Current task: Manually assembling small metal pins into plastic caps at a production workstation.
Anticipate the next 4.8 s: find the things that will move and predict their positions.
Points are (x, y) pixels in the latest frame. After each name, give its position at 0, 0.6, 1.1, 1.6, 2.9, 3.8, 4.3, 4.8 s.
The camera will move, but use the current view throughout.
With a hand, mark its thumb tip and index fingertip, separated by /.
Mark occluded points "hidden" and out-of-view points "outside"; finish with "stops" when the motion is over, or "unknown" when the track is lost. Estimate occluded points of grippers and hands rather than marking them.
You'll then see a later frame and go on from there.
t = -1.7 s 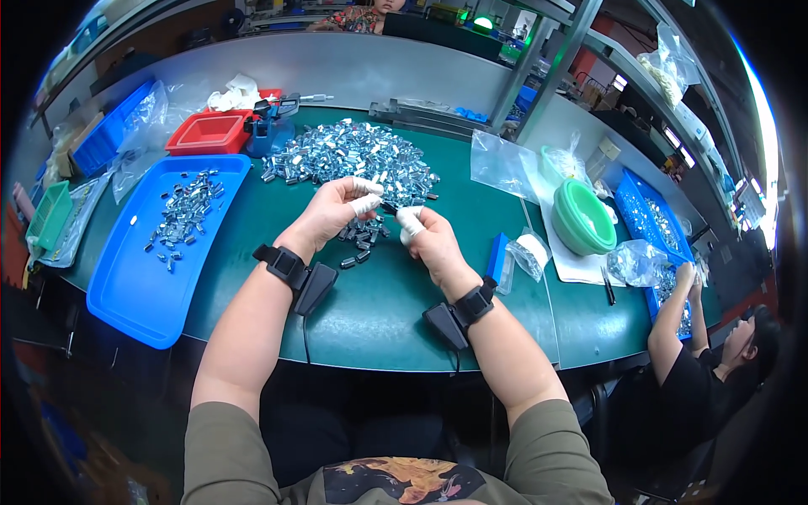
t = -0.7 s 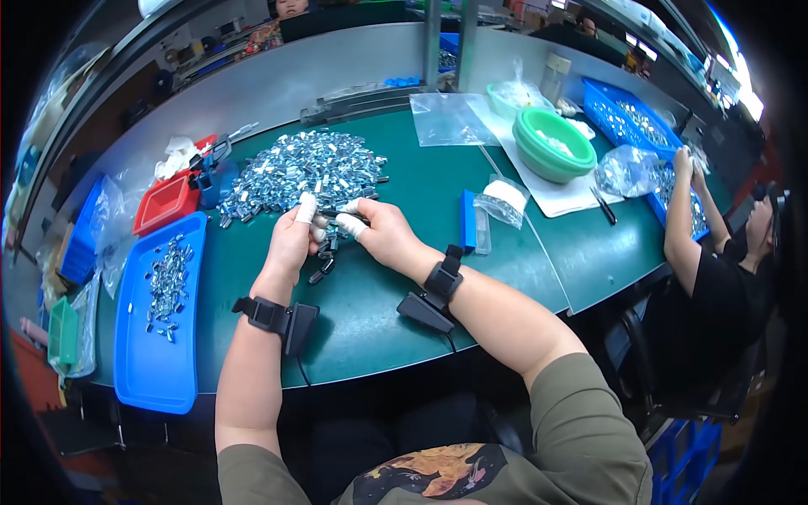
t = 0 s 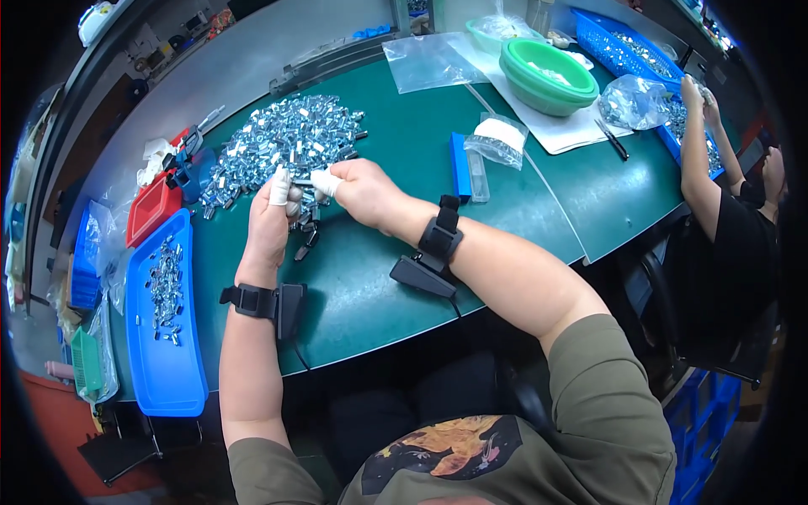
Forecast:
small silver metal sleeve: (292, 181) (293, 172) (302, 171) (322, 175) (302, 184) (290, 189) (289, 168) (302, 172)
left hand: (283, 171)/(297, 191) (285, 170)/(307, 182) (310, 174)/(313, 154) (327, 185)/(327, 164) (297, 171)/(310, 194) (280, 172)/(294, 192) (280, 167)/(294, 151) (293, 167)/(297, 155)
right hand: (314, 178)/(323, 196) (324, 167)/(326, 196) (331, 159)/(325, 175) (333, 171)/(321, 174) (322, 191)/(326, 185) (313, 182)/(313, 207) (322, 173)/(312, 201) (322, 182)/(322, 191)

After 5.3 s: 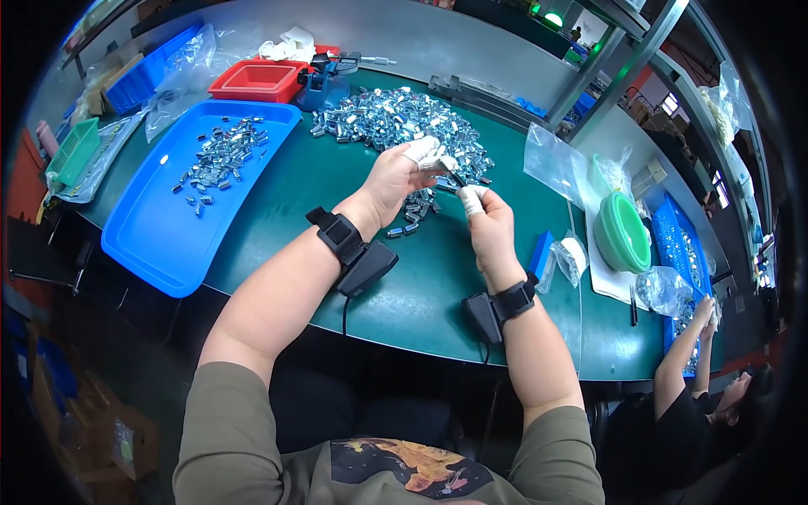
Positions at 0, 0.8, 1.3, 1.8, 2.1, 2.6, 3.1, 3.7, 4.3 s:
thin black rod tool: (458, 182) (458, 175) (459, 179) (457, 182) (466, 183) (456, 180) (449, 177) (440, 187) (446, 190)
small silver metal sleeve: (439, 163) (430, 153) (441, 156) (442, 166) (384, 134) hidden hidden hidden hidden
left hand: (423, 138)/(438, 143) (422, 140)/(435, 145) (427, 144)/(442, 146) (434, 156)/(441, 156) (377, 126)/(380, 131) (251, 130)/(254, 127) (387, 173)/(382, 169) (425, 170)/(431, 164) (427, 179)/(432, 166)
right hand: (463, 190)/(458, 190) (464, 191)/(462, 188) (466, 192)/(466, 188) (461, 191)/(461, 186) (465, 191)/(461, 189) (457, 188)/(454, 187) (452, 190)/(450, 189) (445, 198)/(446, 197) (455, 189)/(449, 197)

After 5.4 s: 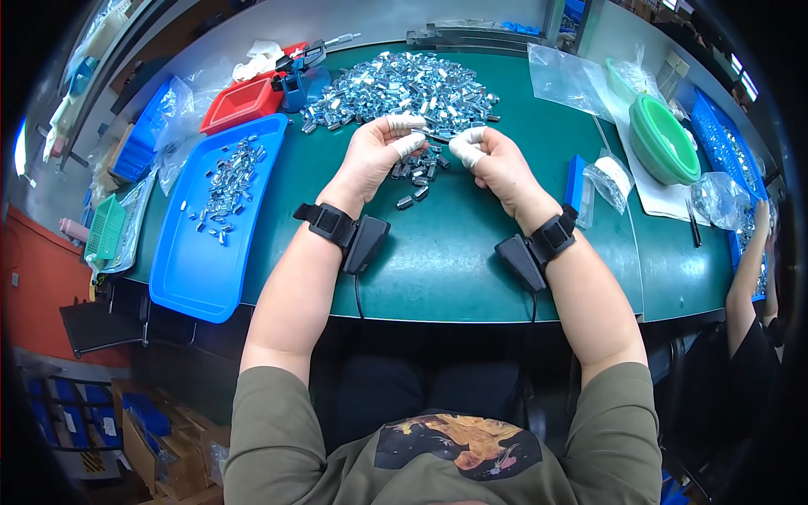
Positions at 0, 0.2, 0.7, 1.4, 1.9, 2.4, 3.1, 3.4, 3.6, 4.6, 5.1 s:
thin black rod tool: (444, 140) (447, 140) (448, 139) (447, 137) (446, 138) (446, 143) (449, 139) (446, 152) (438, 147) (451, 131) (457, 127)
small silver metal sleeve: (424, 133) (425, 132) (427, 132) (426, 132) (426, 131) (424, 138) (426, 128) (425, 135) (418, 138) (425, 117) (436, 116)
left hand: (420, 137)/(421, 122) (421, 136)/(421, 121) (420, 135)/(422, 123) (421, 135)/(422, 124) (423, 135)/(424, 125) (421, 134)/(421, 132) (421, 125)/(433, 127) (417, 125)/(428, 134) (416, 125)/(423, 138) (389, 103)/(416, 100) (395, 107)/(420, 100)
right hand: (455, 141)/(459, 153) (457, 144)/(462, 155) (458, 136)/(460, 150) (458, 140)/(461, 151) (455, 135)/(457, 143) (455, 144)/(455, 147) (464, 135)/(453, 153) (454, 146)/(446, 167) (450, 147)/(443, 160) (466, 136)/(465, 131) (466, 138)/(465, 132)

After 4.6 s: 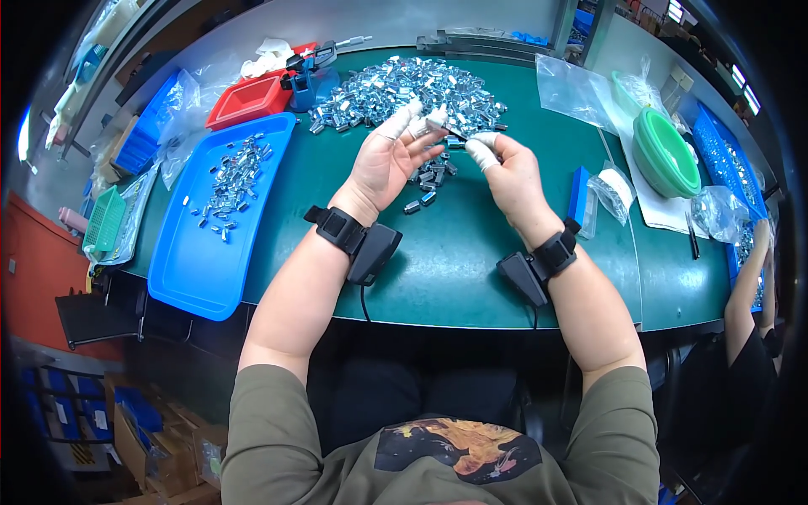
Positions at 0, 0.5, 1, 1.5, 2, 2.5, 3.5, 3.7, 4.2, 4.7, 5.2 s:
thin black rod tool: (461, 138) (466, 134) (515, 111) (519, 117) (497, 111) (466, 133) (467, 149) (468, 148) (469, 147) (467, 145) (461, 142)
small silver metal sleeve: (434, 122) (446, 122) (504, 180) hidden hidden hidden hidden hidden hidden hidden hidden
left hand: (401, 107)/(428, 105) (407, 111)/(432, 106) (416, 119)/(421, 106) (508, 194)/(503, 179) (253, 149)/(242, 145) (413, 150)/(410, 141) (433, 139)/(439, 125) (433, 139)/(439, 124) (432, 135)/(437, 121) stops
right hand: (476, 143)/(474, 138) (475, 145)/(474, 139) (513, 123)/(508, 124) (524, 126)/(511, 130) (501, 121)/(493, 124) (475, 142)/(471, 140) (473, 142)/(471, 156) (476, 142)/(473, 156) (475, 140)/(474, 153) (472, 149)/(472, 162) (480, 141)/(474, 156)

